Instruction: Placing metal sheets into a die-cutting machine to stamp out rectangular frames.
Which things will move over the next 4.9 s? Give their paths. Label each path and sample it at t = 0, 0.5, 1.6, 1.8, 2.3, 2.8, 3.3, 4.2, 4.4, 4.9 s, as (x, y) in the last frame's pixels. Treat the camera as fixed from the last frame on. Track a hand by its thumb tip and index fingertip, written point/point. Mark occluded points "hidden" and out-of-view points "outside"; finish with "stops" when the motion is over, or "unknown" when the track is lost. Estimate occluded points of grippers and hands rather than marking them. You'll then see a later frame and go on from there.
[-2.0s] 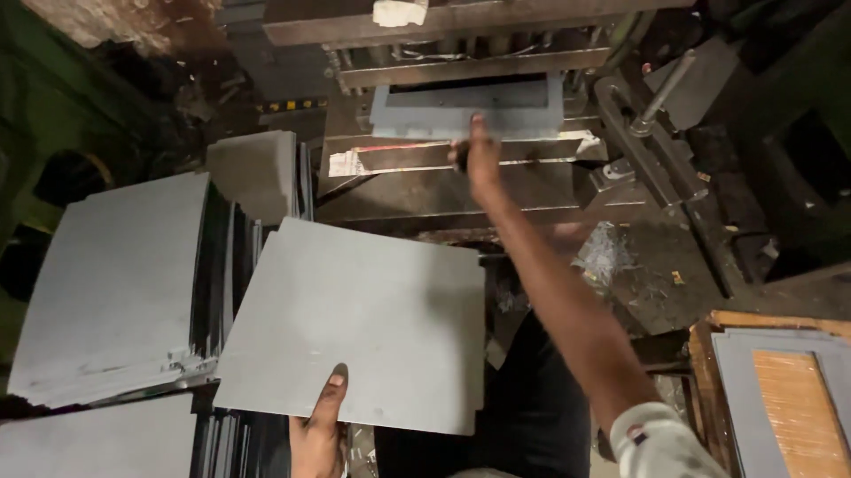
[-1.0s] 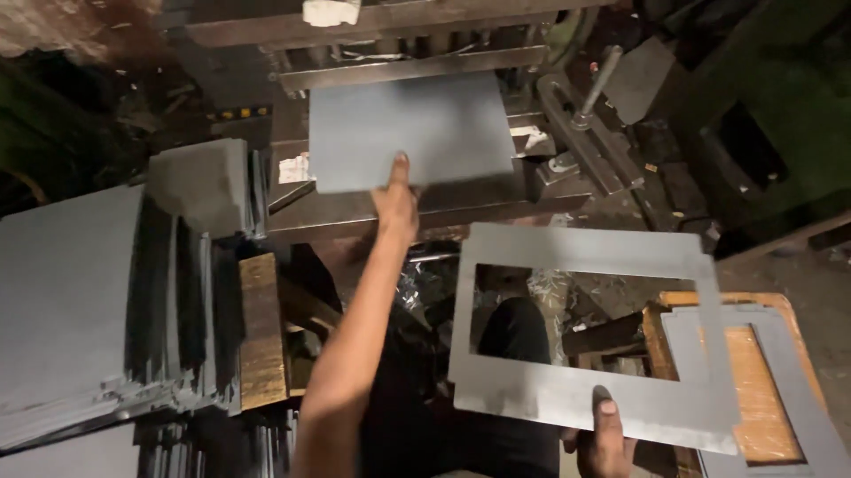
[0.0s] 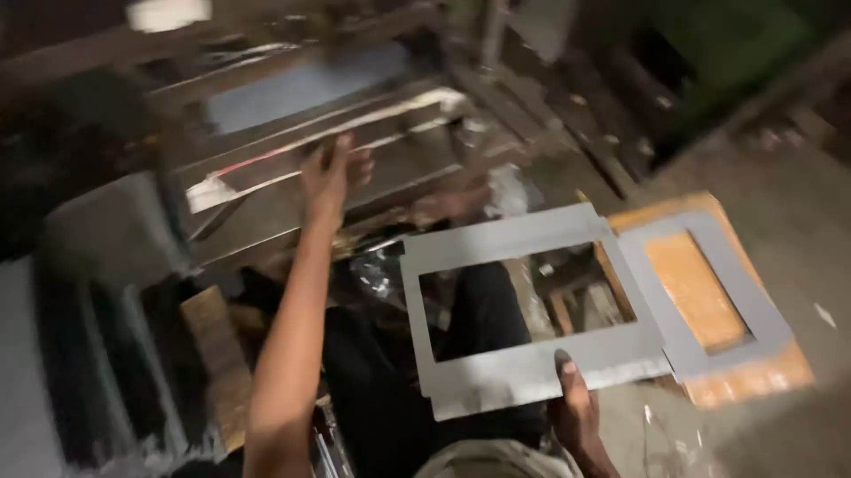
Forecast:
grey metal frame with rectangular cutout: (529, 308) (700, 279) (706, 295) (706, 295) (706, 295) (706, 295) (706, 295) hidden hidden hidden
grey metal sheet: (308, 88) (308, 88) (308, 88) (308, 88) (326, 103) (460, 296) (763, 280) (748, 296) (754, 293) (727, 293)
left hand: (339, 138)/(350, 143) (406, 334)/(406, 332) (415, 345)/(413, 337) (414, 341)/(412, 337) (419, 336)/(418, 334) (414, 339)/(414, 335) (411, 342)/(406, 336) (414, 341)/(409, 334) (416, 342)/(411, 335) (292, 322)/(282, 308)
right hand: (570, 358)/(545, 363) (712, 337)/(667, 332) (473, 251)/(479, 248) (353, 157)/(347, 179) (342, 129)/(334, 148) (508, 339)/(496, 345) (709, 329)/(664, 328) (645, 317)/(688, 290) (646, 315)/(695, 290) (421, 312)/(424, 296)

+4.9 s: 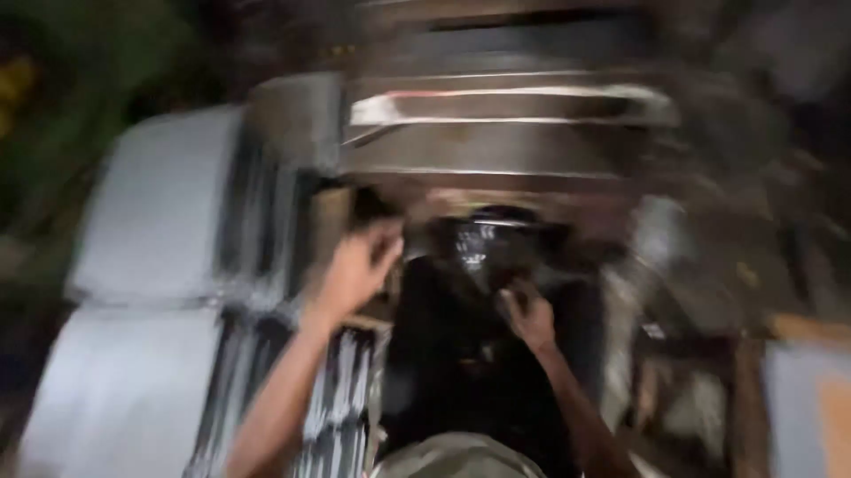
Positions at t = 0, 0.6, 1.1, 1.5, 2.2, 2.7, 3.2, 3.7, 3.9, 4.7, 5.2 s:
grey metal sheet: (157, 206) (181, 208) (144, 133) (488, 142) (514, 71) (523, 52) (515, 40) stops
grey metal sheet: hidden hidden hidden (170, 199) (170, 199) (170, 199) (170, 199) (170, 199) (170, 199) (94, 137) (394, 260)
left hand: (395, 245)/(392, 230) (255, 208)/(210, 183) (125, 231)/(143, 222) (467, 204)/(469, 207) (504, 94)/(486, 119) (486, 86)/(487, 102) (484, 54)/(492, 71) (556, 195)/(556, 191) (444, 180)/(438, 166) (79, 182)/(82, 197) (353, 300)/(348, 292)
right hand: (502, 296)/(512, 285) (498, 296)/(502, 289) (512, 301)/(508, 302) (506, 312)/(515, 301) (499, 315)/(502, 305) (503, 307)/(500, 295) (485, 319)/(496, 301) (537, 312)/(529, 303) (530, 314)/(524, 312) (506, 293)/(507, 290) (550, 48)/(515, 92)

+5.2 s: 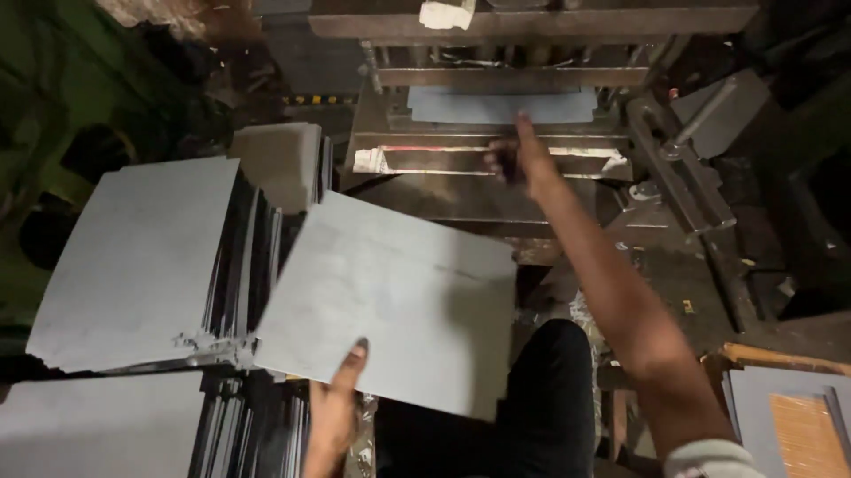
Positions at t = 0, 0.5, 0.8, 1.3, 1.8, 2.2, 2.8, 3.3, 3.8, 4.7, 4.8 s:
grey metal sheet: (501, 106) (499, 135) (507, 153) (654, 328) (591, 354) (577, 354) (578, 365) (587, 372) (675, 398) (833, 457) (830, 458)
grey metal sheet: (392, 305) (396, 323) (405, 327) (471, 181) (493, 129) (500, 116) (508, 100) stops
left hand: (360, 349)/(347, 342) (373, 363)/(368, 352) (381, 362)/(373, 347) (451, 226)/(440, 219) (473, 140)/(467, 146) (477, 123)/(478, 131) (479, 111)/(482, 127) (497, 127)/(500, 144) (480, 322)/(481, 322) (481, 351)/(480, 349) (485, 354)/(483, 351)
right hand: (527, 111)/(497, 146) (517, 172)/(501, 181) (526, 198)/(510, 216) (661, 410)/(624, 408) (617, 428)/(607, 415) (607, 422)/(593, 422) (604, 427)/(598, 431) (613, 429)/(600, 424) (687, 459)/(660, 438) (757, 447)/(796, 461) (757, 438)/(826, 449)

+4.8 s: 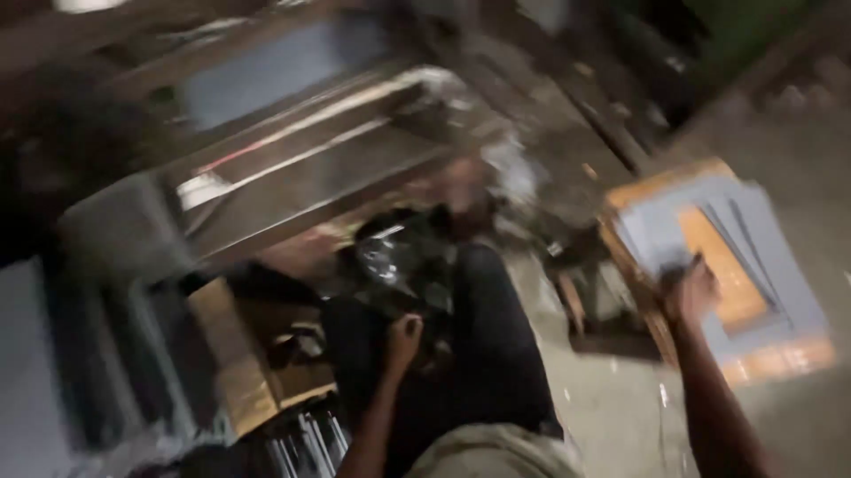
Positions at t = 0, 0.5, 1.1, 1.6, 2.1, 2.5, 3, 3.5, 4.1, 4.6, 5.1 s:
grey metal sheet: (273, 73) (273, 73) (273, 88) (433, 252) (802, 234) (723, 244) (705, 244) stops
grey metal sheet: (24, 365) (24, 365) (24, 365) (24, 365) (24, 365) (24, 365) (24, 365) outside outside (304, 153) (291, 74)
left hand: (419, 318)/(418, 316) (422, 315)/(414, 313) (419, 316)/(417, 314) (419, 314)/(419, 315) (412, 319)/(410, 313) (410, 318)/(410, 313) (404, 304)/(401, 298) (99, 296)/outside outside (295, 228)/(294, 236) (277, 105)/(288, 111)
right hand: (655, 270)/(704, 253) (467, 210)/(471, 210) (303, 95)/(302, 126) (478, 304)/(468, 304) (750, 300)/(699, 297) (628, 267)/(663, 259) (592, 255)/(627, 227) (535, 260)/(553, 233) (425, 290)/(431, 262) (432, 316)/(435, 297) (425, 320)/(426, 302)

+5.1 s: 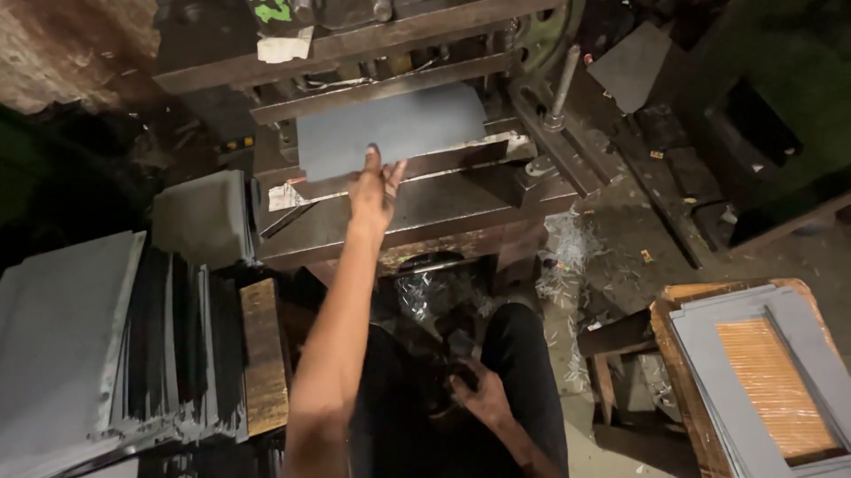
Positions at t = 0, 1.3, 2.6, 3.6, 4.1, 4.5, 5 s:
grey metal sheet: (390, 130) (379, 124) (389, 123) (549, 320) (538, 338) (531, 339) (632, 357)
grey metal sheet: (64, 339) (12, 368) (333, 349) (387, 142) (388, 133) (381, 119) (395, 104)
left hand: (370, 152)/(377, 158) (158, 280)/(105, 302) (308, 401)/(307, 388) (358, 164)/(353, 170) (361, 162)/(375, 167) (359, 136)/(375, 146) (427, 286)/(430, 286)
right hand: (451, 377)/(456, 359) (455, 373)/(456, 365) (407, 125)/(393, 159) (576, 389)/(553, 389) (566, 401)/(560, 393) (562, 406)/(551, 410) (645, 431)/(606, 428)

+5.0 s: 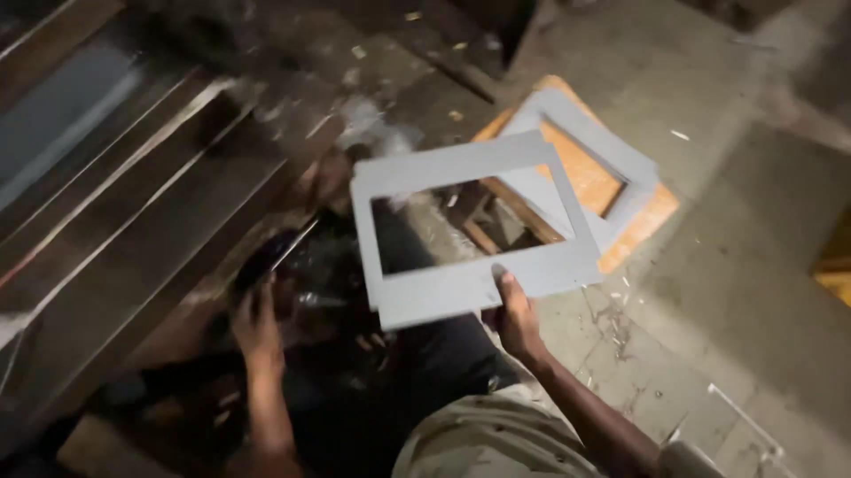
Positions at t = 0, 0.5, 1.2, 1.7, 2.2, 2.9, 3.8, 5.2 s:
grey metal sheet: (472, 226) (541, 160) stops
grey metal sheet: (60, 117) (60, 117) (60, 117) (60, 117) (60, 117) (87, 163) (364, 264) (424, 139)
grey metal sheet: outside outside outside outside outside (209, 399) (74, 138) outside
left hand: (268, 287)/(274, 282) (329, 335)/(330, 327) (111, 387)/(89, 383) outside outside outside (38, 186)/(85, 188) (257, 419)/(260, 412)
right hand: (509, 276)/(486, 291) (535, 206)/(533, 212) (463, 183)/(469, 159) (338, 295)/(342, 271) (213, 216)/(219, 210) (162, 183)/(175, 224) (424, 291)/(423, 301) (447, 179)/(426, 207)

